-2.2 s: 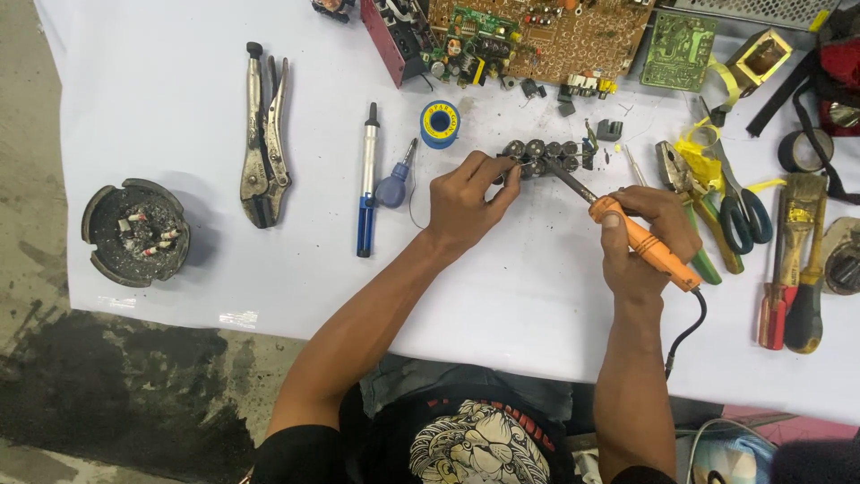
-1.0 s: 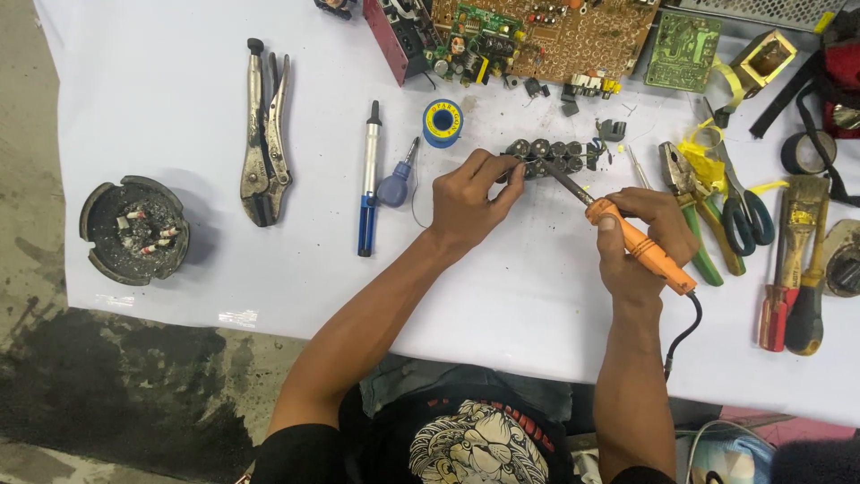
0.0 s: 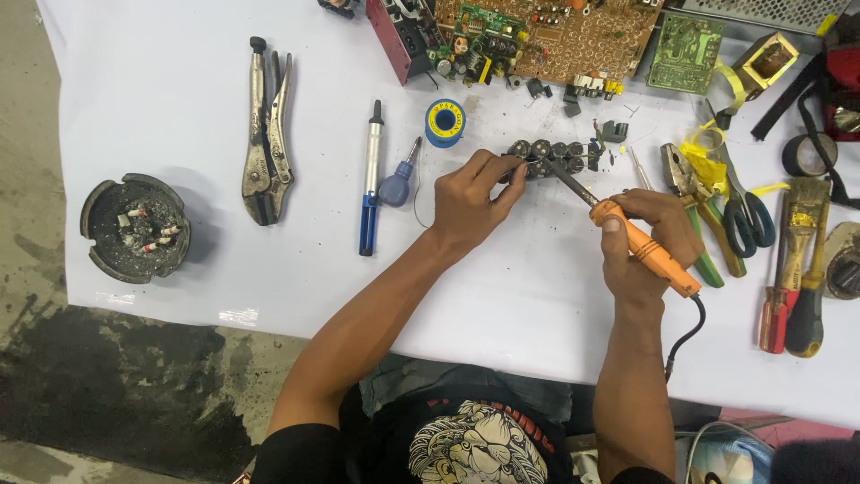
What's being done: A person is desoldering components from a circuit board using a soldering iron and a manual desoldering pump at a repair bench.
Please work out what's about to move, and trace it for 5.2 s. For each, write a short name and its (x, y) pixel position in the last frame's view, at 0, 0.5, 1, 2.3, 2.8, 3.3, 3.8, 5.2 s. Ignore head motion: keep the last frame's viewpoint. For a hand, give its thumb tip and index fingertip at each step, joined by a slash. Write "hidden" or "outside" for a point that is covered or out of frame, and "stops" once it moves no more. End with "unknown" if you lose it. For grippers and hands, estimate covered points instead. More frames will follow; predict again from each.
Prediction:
orange soldering iron: (626, 233) (627, 233) (626, 233) (626, 234) (625, 233) (625, 232) (625, 231) (654, 239)
right hand: (610, 213)/(620, 202) (611, 212)/(621, 201) (609, 214)/(621, 202) (610, 213)/(621, 204) (611, 212)/(620, 201) (609, 214)/(619, 202) (611, 209)/(621, 201) (665, 244)/(659, 212)

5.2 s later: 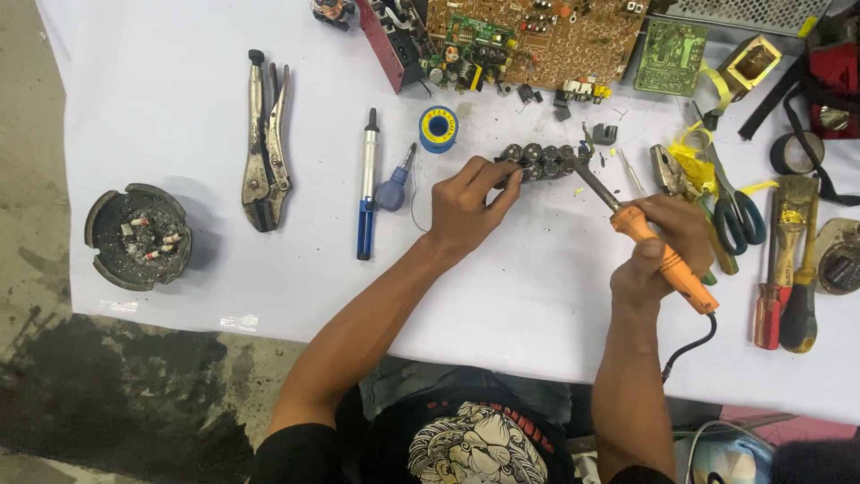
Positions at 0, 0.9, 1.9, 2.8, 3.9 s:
orange soldering iron: (644, 238) (601, 220) (580, 220) (652, 231) (642, 234)
thin solder wire: (413, 216) (421, 231) (423, 237) (413, 224) (421, 216)
left hand: (516, 169)/(513, 170) (525, 225)/(529, 222) (522, 228)/(525, 228) (510, 193)/(516, 188) (527, 166)/(533, 163)
right hand: (653, 243)/(648, 212) (550, 231)/(578, 217) (541, 224)/(553, 219) (654, 256)/(670, 224) (648, 242)/(644, 205)

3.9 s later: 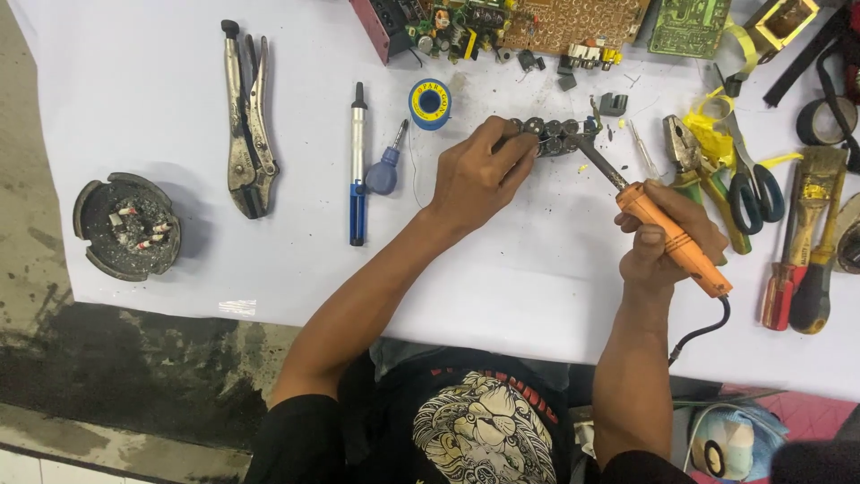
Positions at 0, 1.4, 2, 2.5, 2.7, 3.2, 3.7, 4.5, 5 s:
right hand: (655, 228)/(654, 184) (649, 219)/(642, 179) (654, 211)/(645, 176) (663, 213)/(652, 176) (663, 212)/(652, 177) (658, 216)/(650, 177) (660, 214)/(648, 175) stops

